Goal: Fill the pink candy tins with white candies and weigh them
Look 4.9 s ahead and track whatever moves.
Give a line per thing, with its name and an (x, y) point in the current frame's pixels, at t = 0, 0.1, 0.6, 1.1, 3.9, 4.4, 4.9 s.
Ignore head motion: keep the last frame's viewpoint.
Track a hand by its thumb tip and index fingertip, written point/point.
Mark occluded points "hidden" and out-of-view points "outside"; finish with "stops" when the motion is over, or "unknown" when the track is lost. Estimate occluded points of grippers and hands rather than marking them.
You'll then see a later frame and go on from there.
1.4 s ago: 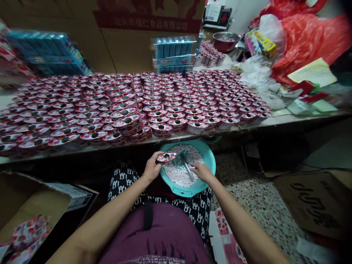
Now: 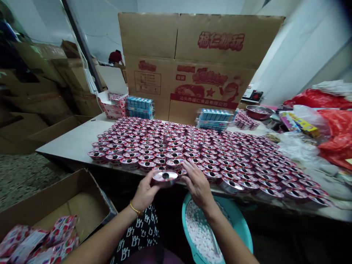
pink oval candy tin: (165, 177) (155, 161) (158, 147) (158, 147) hidden hidden hidden
cardboard box of pink packets: (55, 220) (55, 220) (55, 220) (55, 220) hidden outside outside
left hand: (162, 184)/(162, 173) (154, 164)/(152, 156) (149, 150)/(146, 141) outside unknown
right hand: (183, 179)/(180, 165) (176, 169)/(176, 156) (217, 204)/(216, 192) (229, 259)/(221, 254) unknown

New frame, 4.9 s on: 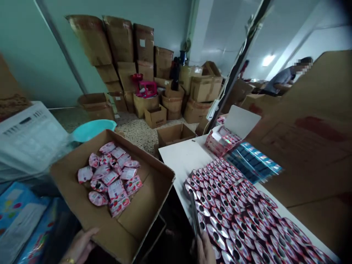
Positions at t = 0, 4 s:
cardboard box of pink packets: (113, 191) (187, 160)
left hand: (102, 226)/(102, 217) outside

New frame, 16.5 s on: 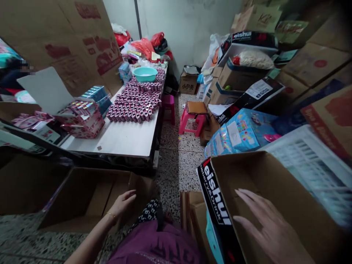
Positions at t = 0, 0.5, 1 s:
empty black-sided cardboard box: (264, 209) (218, 149) hidden
left hand: (137, 195)/(137, 191) (145, 137)/(142, 140) (157, 127)/(157, 131)
right hand: (239, 215)/(238, 191) (212, 149)/(208, 152) (202, 127)/(201, 130)

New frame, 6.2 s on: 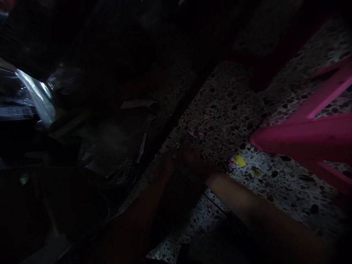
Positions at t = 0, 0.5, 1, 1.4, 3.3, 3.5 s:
left hand: (174, 158)/(175, 150) (174, 150)/(179, 151) unknown
right hand: (181, 156)/(179, 150) (173, 157)/(173, 152) (194, 137)/(188, 135) (202, 129)/(196, 129) (190, 136)/(185, 136) (197, 134)/(193, 135)

